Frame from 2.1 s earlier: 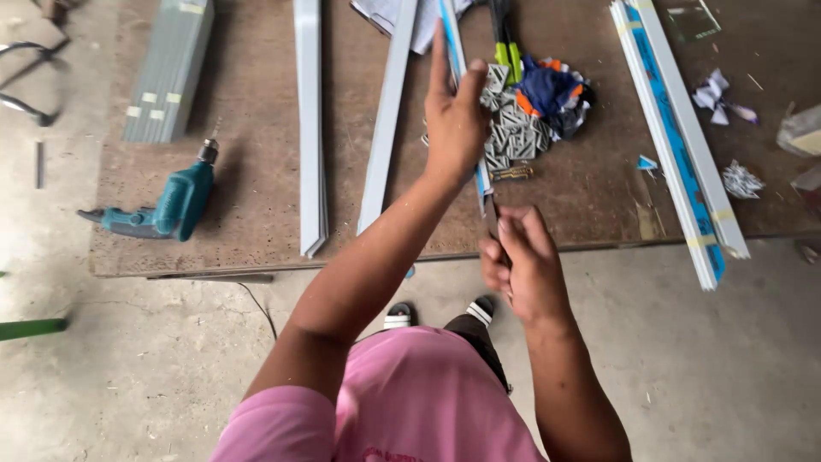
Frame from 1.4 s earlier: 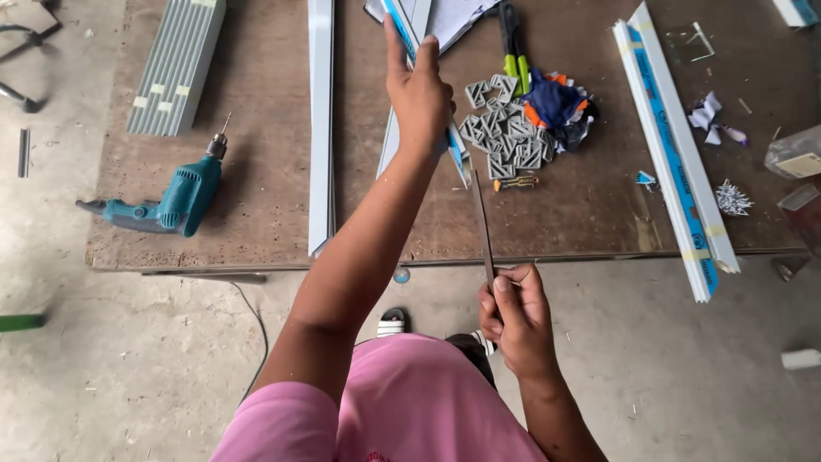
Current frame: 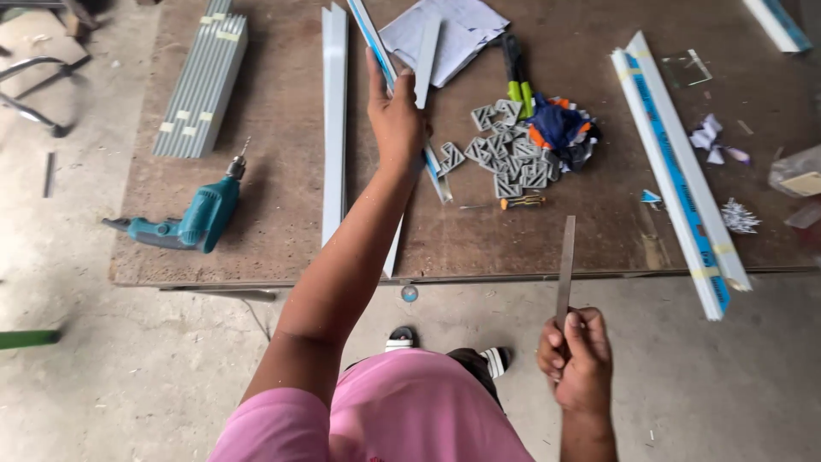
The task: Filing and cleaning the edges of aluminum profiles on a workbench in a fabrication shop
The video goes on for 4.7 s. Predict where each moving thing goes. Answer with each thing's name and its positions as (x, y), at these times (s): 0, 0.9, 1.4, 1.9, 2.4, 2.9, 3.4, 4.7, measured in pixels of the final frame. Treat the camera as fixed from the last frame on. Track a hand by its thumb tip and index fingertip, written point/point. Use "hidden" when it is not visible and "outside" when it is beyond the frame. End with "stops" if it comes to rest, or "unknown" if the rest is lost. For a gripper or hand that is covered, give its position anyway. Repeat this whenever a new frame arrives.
flat metal hand file: (564, 280) (495, 311) (608, 169) (596, 257) (580, 262) (611, 259) (697, 378) outside
mitered aluminum profile with blue film: (395, 92) (483, 312) (573, 145) (579, 85) (607, 103) (708, 87) outside outside
left hand: (411, 75)/(373, 47) (440, 282)/(450, 278) (555, 335)/(539, 268) (542, 158)/(528, 163) (575, 132)/(557, 147) (646, 140)/(621, 154) (808, 265)/(787, 266) outside
right hand: (559, 316)/(559, 323) (496, 311)/(496, 324) (559, 183)/(545, 207) (599, 288)/(593, 289) (601, 299)/(583, 296) (607, 298)/(600, 312) (702, 418)/(682, 409) outside

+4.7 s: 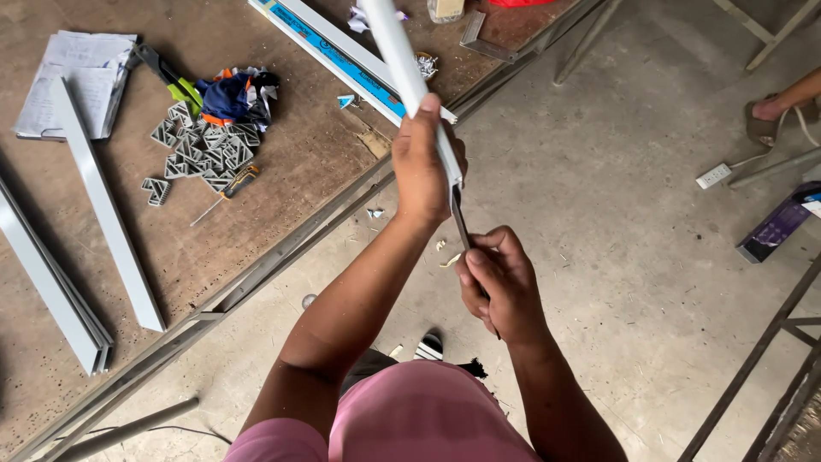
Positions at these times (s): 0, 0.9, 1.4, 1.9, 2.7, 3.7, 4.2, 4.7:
flat metal hand file: (466, 241) (481, 232) (490, 159) (476, 229) (394, 270) (368, 266) (364, 227) (404, 216)
mitered aluminum profile with blue film: (410, 80) (427, 64) (389, 82) (166, 153) (124, 196) (69, 227) stops
mitered aluminum profile with blue film: (109, 205) (109, 205) (109, 205) (109, 205) (93, 222) (268, 130) (283, 126) (170, 116)
left hand: (425, 96)/(435, 130) (454, 95)/(449, 110) (412, 98)/(418, 104) (258, 241)/(236, 248) (196, 278)/(174, 285) (250, 117)/(264, 139) (275, 114)/(277, 140) (122, 93)/(159, 108)
right hand: (475, 267)/(473, 263) (498, 249)/(498, 256) (482, 213)/(491, 206) (480, 255)/(490, 253) (404, 290)/(412, 286) (395, 304)/(398, 280) (376, 257)/(386, 243) (415, 248)/(424, 239)

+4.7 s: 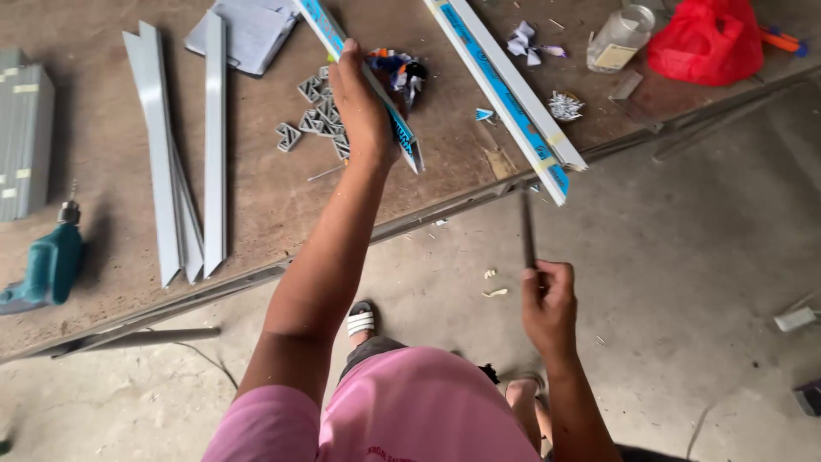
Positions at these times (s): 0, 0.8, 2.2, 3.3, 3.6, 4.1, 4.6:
flat metal hand file: (529, 237) (453, 217) (471, 224) (484, 186) (635, 179) (507, 262) (521, 162)
mitered aluminum profile with blue film: (359, 71) (387, 70) (388, 66) (414, 50) (469, 40) (379, 185) (412, 121)
left hand: (351, 41)/(368, 63) (371, 46)/(388, 74) (371, 32)/(392, 75) (407, 25)/(416, 66) (394, 197)/(406, 180) (313, 145)/(316, 143) (435, 149)/(432, 146)
right hand: (530, 273)/(539, 267) (456, 256)/(466, 266) (494, 278)/(497, 285) (505, 215)/(523, 201) (607, 208)/(627, 214) (502, 254)/(513, 261) (512, 137)/(495, 174)

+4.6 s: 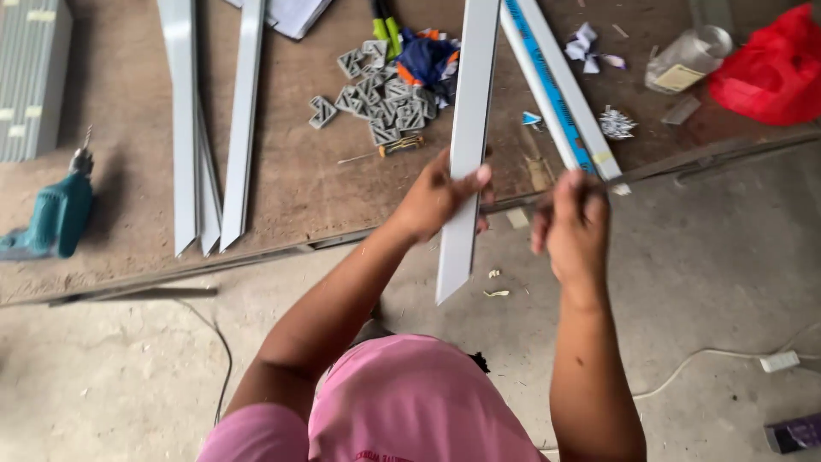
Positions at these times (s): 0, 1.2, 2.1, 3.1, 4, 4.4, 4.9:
flat metal hand file: (577, 195) (464, 271) (451, 258) (470, 254) (485, 197) (464, 269) (478, 238)
mitered aluminum profile with blue film: (470, 135) (392, 105) (326, 85) (343, 65) (331, 81) (248, 89) (252, 58)
left hand: (488, 168)/(481, 161) (409, 87)/(413, 90) (300, 32)/(333, 19) (344, 42)/(365, 45) (345, 100)/(343, 113) (257, 158)/(233, 152) (276, 128)/(239, 111)
right hand: (573, 168)/(546, 202) (482, 314)/(483, 287) (475, 314)/(465, 290) (480, 318)/(481, 295) (486, 234)/(493, 225) (463, 296)/(464, 294) (463, 261)/(481, 259)

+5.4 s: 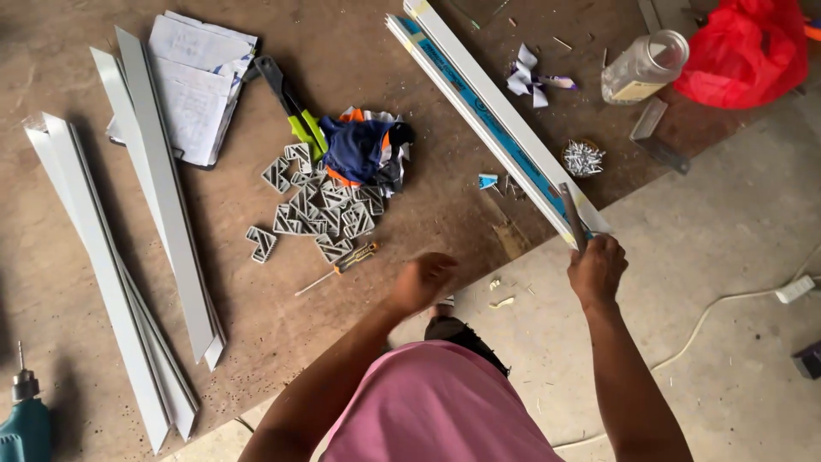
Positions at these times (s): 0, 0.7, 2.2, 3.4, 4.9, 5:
flat metal hand file: (573, 218) (614, 130) (438, 389) (507, 404) (602, 416) outside
taped bundle of blue-film aluminum profiles: (488, 128) (474, 170) (408, 226) (409, 209) (511, 237) (440, 270)
left hand: (452, 271)/(454, 260) (500, 181)/(498, 194) (377, 375)/(382, 312) (446, 458)/(430, 430) (393, 334)/(390, 291) (357, 334)/(370, 296)
right hand: (571, 252)/(591, 242) (595, 160)/(547, 189) (383, 383)/(396, 371) (443, 399)/(442, 396) (589, 435)/(591, 432) outside

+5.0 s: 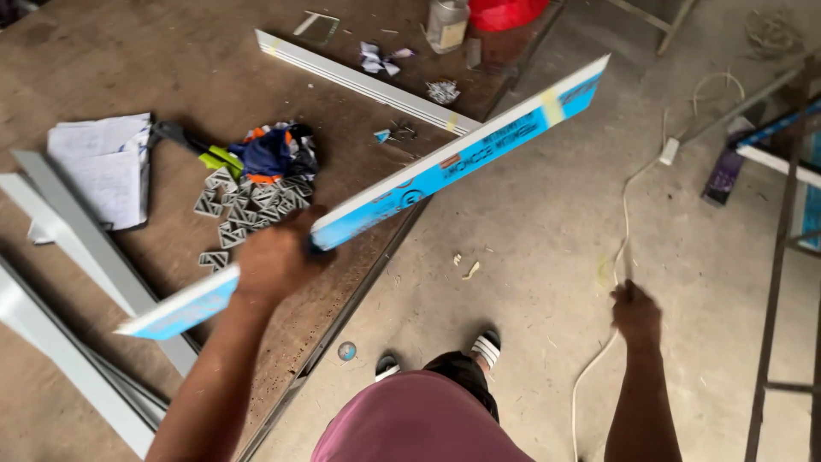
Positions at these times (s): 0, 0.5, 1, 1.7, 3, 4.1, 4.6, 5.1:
flat metal hand file: (629, 289) (514, 216) (543, 175) outside (608, 146) (550, 177) (609, 275) (645, 334)
taped bundle of blue-film aluminum profiles: (378, 205) (344, 149) (531, 2) (625, 12) (521, 71) (434, 74) (304, 163) (286, 151)
left hand: (325, 253)/(320, 213) (268, 98)/(313, 82) outside outside (534, 21)/(503, 20) outside (352, 198)/(327, 207) (317, 160)/(288, 170)
right hand: (610, 286)/(618, 290) (525, 228)/(526, 196) (553, 153)/(562, 127) outside/(711, 10) (604, 145)/(586, 176) (547, 169)/(550, 158) unknown

